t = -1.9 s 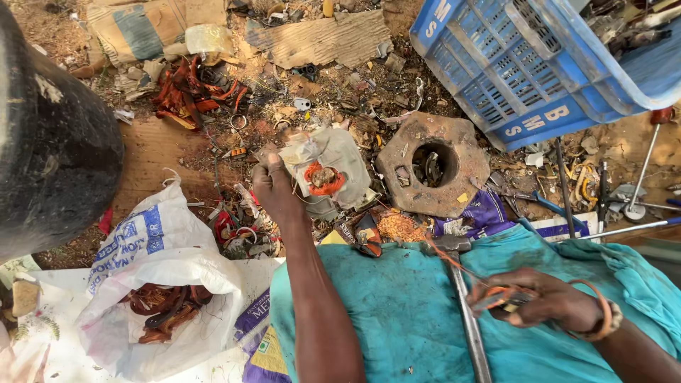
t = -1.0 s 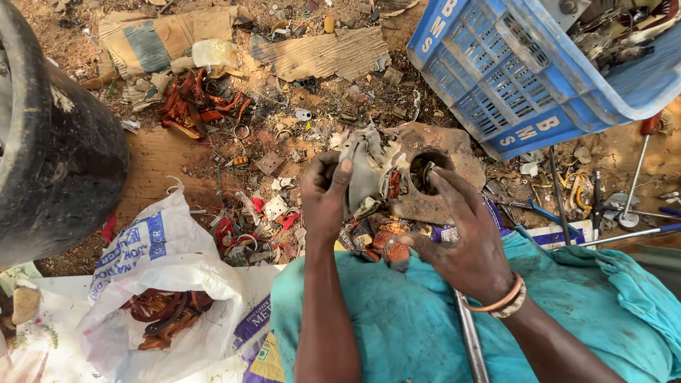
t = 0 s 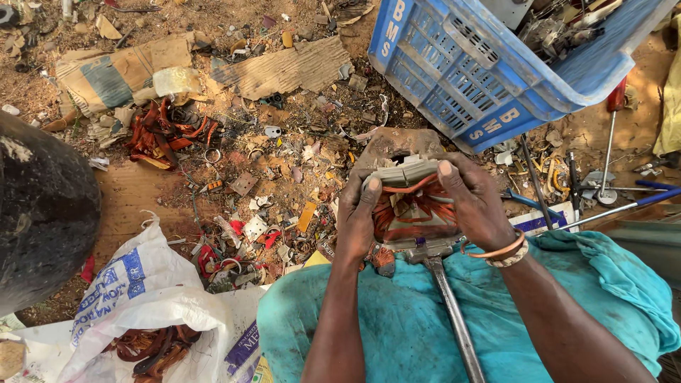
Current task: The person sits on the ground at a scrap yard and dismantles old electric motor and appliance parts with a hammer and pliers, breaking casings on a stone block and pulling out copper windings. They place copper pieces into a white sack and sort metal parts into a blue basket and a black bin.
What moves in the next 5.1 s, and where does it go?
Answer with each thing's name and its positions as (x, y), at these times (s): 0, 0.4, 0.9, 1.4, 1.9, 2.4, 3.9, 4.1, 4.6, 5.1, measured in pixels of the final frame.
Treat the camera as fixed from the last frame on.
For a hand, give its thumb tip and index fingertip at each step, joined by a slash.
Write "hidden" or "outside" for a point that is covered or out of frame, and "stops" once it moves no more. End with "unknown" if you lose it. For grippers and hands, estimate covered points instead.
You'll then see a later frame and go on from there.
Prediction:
grey plastic yoke casing: (410, 191) (447, 197) (386, 196) (374, 203) (373, 203) (386, 205) (394, 241) (408, 256) (522, 291) (476, 333)
orange copper coil: (413, 207) (374, 194) (411, 181) (405, 208) (391, 206) (408, 202) (430, 148) stops
left hand: (378, 176)/(385, 175) (318, 164)/(328, 162) (365, 178)/(372, 175) (343, 173)/(357, 175) (347, 173)/(360, 179) (366, 176)/(375, 181) (364, 200)/(376, 204) (372, 223)/(362, 234) (424, 244)/(414, 213) (461, 286)/(463, 277)
right hand: (443, 167)/(425, 169) (489, 156)/(471, 158) (408, 211)/(439, 160) (427, 190)/(430, 178) (399, 234)/(410, 171) (434, 217)/(417, 189) (436, 255)/(421, 209) (428, 273)/(431, 233) (541, 306)/(540, 287) (512, 360)/(501, 331)

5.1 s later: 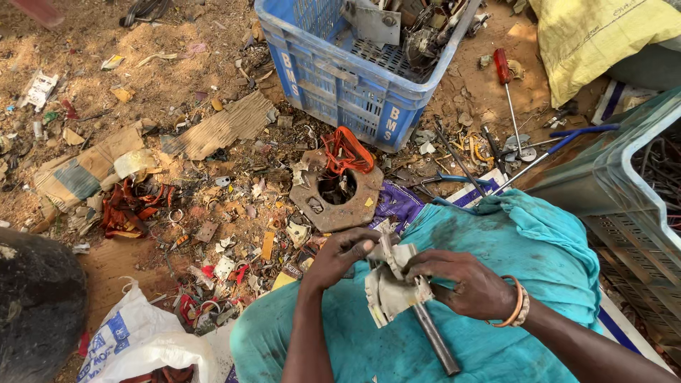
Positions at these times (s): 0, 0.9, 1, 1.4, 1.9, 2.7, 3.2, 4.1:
orange copper coil: (346, 151) (337, 144) (335, 144) (362, 174) (365, 196) (137, 193) stops
copper-wound ferrite piece: (337, 255) (337, 255) (337, 255) (337, 255) (327, 251) (311, 245) (351, 242) (418, 194)
left hand: (372, 246)/(381, 241) (288, 201)/(283, 197) (283, 202)/(279, 198) (288, 198)/(287, 192) (340, 215)/(326, 199) (174, 233)/(176, 231) (292, 226)/(294, 223) (294, 183)/(294, 186)
right hand: (425, 294)/(407, 272) (330, 181)/(318, 137) (329, 176)/(316, 143) (380, 168)/(367, 160) (357, 215)/(356, 202) (286, 260)/(283, 239) (343, 236)/(337, 225) (413, 171)/(394, 185)

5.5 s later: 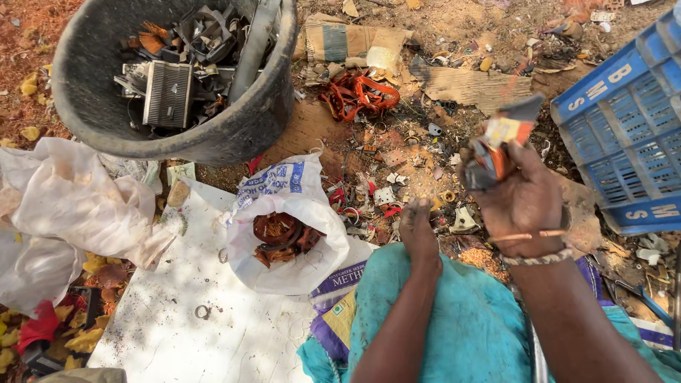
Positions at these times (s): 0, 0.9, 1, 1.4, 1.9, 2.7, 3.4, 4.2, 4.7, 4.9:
blue plastic crate: (628, 138) (628, 138) (628, 138) outside outside (674, 133) (668, 133) outside (676, 155) (676, 155)
yoke assembly with copper winding: hidden hidden hidden hidden hidden outside (680, 186) stops
left hand: (425, 201)/(424, 196) (439, 210)/(437, 206) (438, 211)/(435, 207) (543, 204)/(541, 202) outside outside outside unknown
right hand: (519, 140)/(495, 123) outside outside outside outside outside outside outside outside outside

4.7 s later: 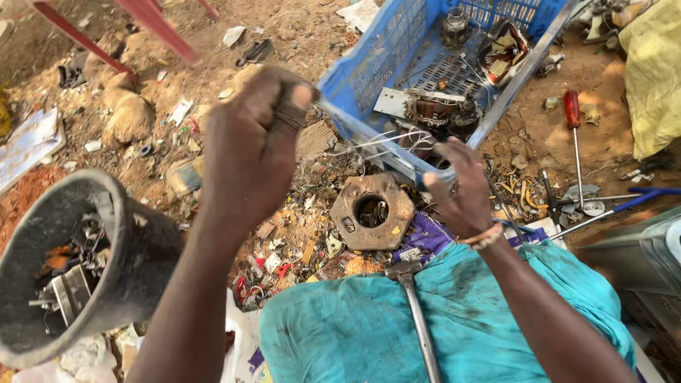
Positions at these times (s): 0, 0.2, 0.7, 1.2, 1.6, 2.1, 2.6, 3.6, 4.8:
thin white wire: (383, 144) (390, 229) (444, 241) (427, 282) (416, 303) (440, 275) (413, 317) (404, 282) (196, 351)
left hand: (308, 84)/(308, 104) (318, 190)/(335, 200) (433, 282)/(422, 258) (395, 258)/(403, 264) (371, 259)/(385, 287) (437, 301)/(433, 287) (425, 308)/(416, 288) (401, 339)/(385, 293) (167, 382)/outside
right hand: (432, 177)/(441, 148) (399, 269)/(431, 186) (488, 243)/(472, 252) (459, 285)/(449, 268) (468, 303)/(420, 291) (445, 251)/(426, 264) (424, 275)/(400, 258) (415, 257)/(379, 261) (224, 330)/(228, 309)

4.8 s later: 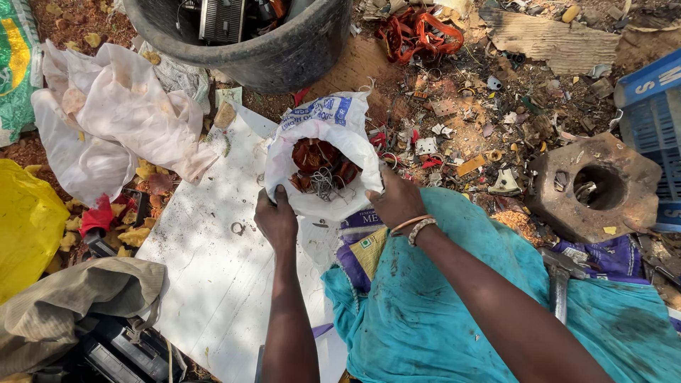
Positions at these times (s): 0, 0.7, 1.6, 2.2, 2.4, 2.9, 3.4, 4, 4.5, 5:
white sack of copper: (322, 162) (248, 197) (328, 192) stops
yoke assembly with copper winding: outside outside outside outside outside outside outside outside (654, 157) (519, 167)
left hand: (278, 188)/(277, 193) (185, 219)/(183, 217) (487, 165)/(478, 166) (483, 148)/(480, 144) (536, 141)/(535, 139) outside outside outside (647, 123)/(642, 121) (489, 159)/(493, 161)
right hand: (369, 190)/(381, 171) (333, 200)/(326, 184) (625, 272)/(619, 258) (606, 275)/(602, 261) (599, 279)/(598, 267) (594, 275)/(589, 268) (613, 258)/(607, 245) (622, 254)/(608, 243) (641, 247)/(625, 236) (603, 261)/(602, 256)

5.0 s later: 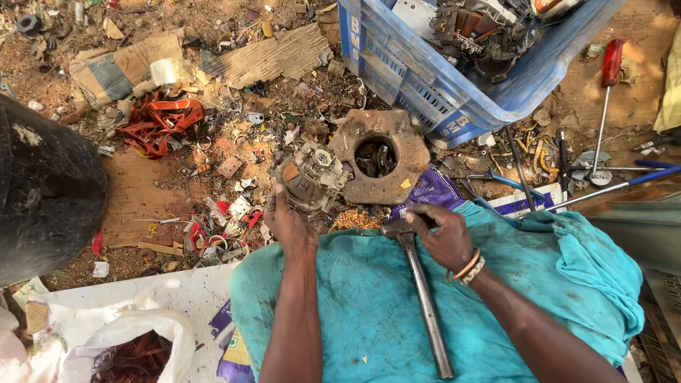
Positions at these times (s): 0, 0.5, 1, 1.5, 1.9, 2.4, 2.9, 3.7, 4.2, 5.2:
yoke assembly with copper winding: (312, 178) (315, 180) (320, 174) (218, 196) (291, 174) (290, 168) (294, 168) (301, 182) (307, 174) (299, 173)
blue-handled pliers: (495, 186) (485, 188) (475, 190) (525, 171) (405, 270) (380, 269) (410, 219) (429, 204) (426, 210) (418, 234)
left hand: (281, 191)/(287, 189) (276, 181)/(292, 177) (283, 175)/(294, 168) (183, 220)/(188, 195) (243, 180)/(257, 161) (243, 177)/(257, 156) (254, 173)/(267, 172) (254, 168)/(269, 159) (261, 164)/(275, 155) (255, 163)/(271, 152)
right hand: (407, 217)/(407, 211) (457, 190)/(463, 175) (463, 193)/(478, 164) (503, 183)/(525, 146) (413, 240)/(376, 233) (374, 301)/(360, 268) (408, 251)/(406, 194) (442, 221)/(373, 190) (443, 238)/(418, 197) (424, 260)/(410, 219)

